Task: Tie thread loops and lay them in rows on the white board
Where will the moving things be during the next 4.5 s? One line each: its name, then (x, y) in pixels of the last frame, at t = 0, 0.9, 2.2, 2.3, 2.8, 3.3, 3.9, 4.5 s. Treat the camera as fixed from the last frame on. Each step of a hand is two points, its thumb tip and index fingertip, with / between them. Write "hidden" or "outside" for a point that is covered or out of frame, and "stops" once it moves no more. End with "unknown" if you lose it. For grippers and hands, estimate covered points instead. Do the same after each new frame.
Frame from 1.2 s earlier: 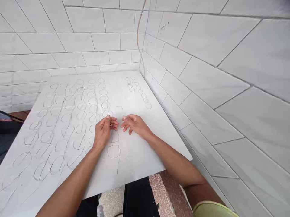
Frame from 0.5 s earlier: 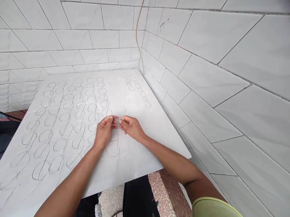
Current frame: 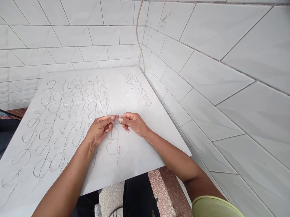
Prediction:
small thin thread loop: (119, 119) (117, 119) (120, 117) (121, 117) (123, 120) (125, 119) (118, 116) (118, 119)
left hand: (115, 117)/(117, 118) (116, 119)/(116, 120) (118, 118)/(118, 120) (119, 120)/(119, 121) (121, 123)/(120, 126) (123, 122)/(125, 122) (115, 117)/(117, 119) (117, 119)/(119, 120)
right hand: (120, 119)/(122, 123) (119, 122)/(120, 119) (125, 112)/(122, 113) (125, 112)/(122, 113) (128, 118)/(119, 117) (129, 114)/(121, 114) (121, 115)/(123, 121) (121, 121)/(122, 128)

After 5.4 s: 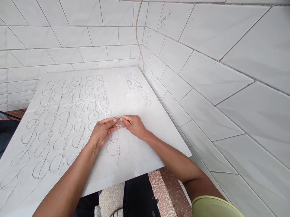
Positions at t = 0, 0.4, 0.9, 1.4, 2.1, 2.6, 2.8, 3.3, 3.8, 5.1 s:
left hand: (118, 119)/(119, 119) (121, 121)/(120, 121) (117, 118)/(116, 117) (113, 116)/(114, 118) (112, 119)/(108, 129) (112, 118)/(113, 129) (112, 118)/(113, 129) (108, 115)/(110, 125) (113, 116)/(111, 108) (111, 116)/(113, 112)
right hand: (122, 119)/(122, 126) (123, 122)/(126, 129) (123, 120)/(123, 127) (121, 123)/(120, 129) (118, 125)/(120, 128) (118, 124)/(119, 128) (118, 124)/(117, 128) (120, 118)/(117, 122) (120, 120)/(120, 124) (118, 123)/(120, 125)

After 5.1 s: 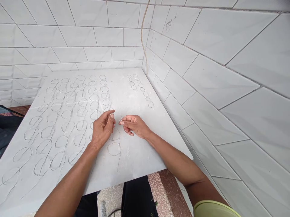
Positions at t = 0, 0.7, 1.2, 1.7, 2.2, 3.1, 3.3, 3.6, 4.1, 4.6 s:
small thin thread loop: (118, 121) (117, 122) (119, 121) (122, 118) (122, 119) (123, 118) (124, 118) (119, 114) (117, 117) (116, 123)
left hand: (114, 116)/(116, 112) (114, 116)/(115, 115) (112, 116)/(117, 114) (117, 121)/(121, 120) (119, 120)/(121, 117) (119, 117)/(120, 119) (119, 117)/(120, 120) (116, 115)/(117, 117) (117, 115)/(118, 114) (115, 114)/(117, 118)
right hand: (121, 123)/(122, 125) (119, 124)/(120, 127) (120, 124)/(120, 125) (122, 122)/(123, 123) (121, 122)/(123, 124) (122, 122)/(123, 124) (121, 122)/(122, 125) (126, 115)/(123, 120) (124, 117)/(124, 124) (119, 127)/(119, 129)

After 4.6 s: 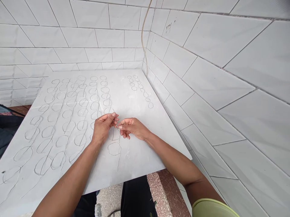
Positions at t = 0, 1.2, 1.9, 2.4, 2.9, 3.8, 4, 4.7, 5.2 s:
small thin thread loop: (118, 122) (128, 106) (136, 99) (135, 94) (137, 91) (139, 98) stops
thin thread strand: hidden hidden hidden hidden hidden hidden hidden (69, 193) (71, 204)
left hand: (116, 114)/(118, 118) (105, 111)/(108, 111) (112, 115)/(113, 112) (114, 116)/(113, 110) (114, 116)/(113, 110) (77, 91)/(87, 96) (71, 122)/(84, 121) outside/(42, 135) outside/(12, 216)
right hand: (119, 127)/(120, 129) (130, 106)/(130, 111) (139, 104)/(137, 105) (131, 101)/(134, 96) (132, 100)/(135, 93) (122, 128)/(124, 130) (119, 141)/(128, 145) (72, 209)/(63, 195) (72, 215)/(78, 213)

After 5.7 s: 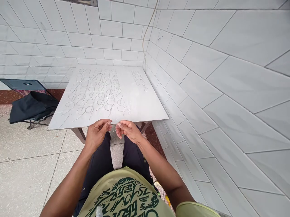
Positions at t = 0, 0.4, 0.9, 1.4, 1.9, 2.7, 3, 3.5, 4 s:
thin thread strand: (114, 124) (120, 130) (119, 132) (117, 130) (116, 126) (115, 128) (115, 130) (119, 137) (117, 139)
left hand: (111, 123)/(112, 122) (118, 133)/(119, 131) (119, 135)/(120, 132) (116, 129)/(118, 131) (114, 127)/(117, 128) (116, 129)/(117, 129) (116, 130)/(117, 132) (121, 142)/(120, 143) (117, 142)/(116, 144)
right hand: (118, 124)/(116, 129) (124, 130)/(121, 133) (121, 132)/(120, 137) (120, 132)/(118, 133) (122, 129)/(121, 130) (120, 130)/(117, 131) (120, 130)/(118, 129) (118, 136)/(119, 136) (117, 137)/(125, 137)

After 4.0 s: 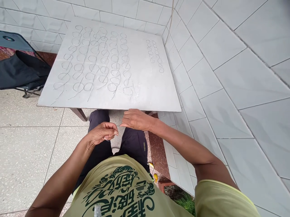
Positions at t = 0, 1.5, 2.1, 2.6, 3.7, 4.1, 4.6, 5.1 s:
thin thread strand: (119, 128) (117, 122) (113, 116) (112, 118) (113, 117) (113, 118) (114, 118) (113, 115)
left hand: (118, 133)/(117, 134) (115, 125)/(112, 127) (111, 118)/(110, 121) (112, 117)/(113, 119) (112, 118)/(115, 117) (113, 120)/(115, 117) (114, 122)/(115, 122) (111, 120)/(113, 119)
right hand: (120, 127)/(128, 127) (122, 116)/(126, 121) (123, 113)/(125, 118) (112, 124)/(112, 130) (119, 123)/(125, 128) (121, 127)/(125, 129) (117, 113)/(117, 111) (117, 112)/(115, 117)

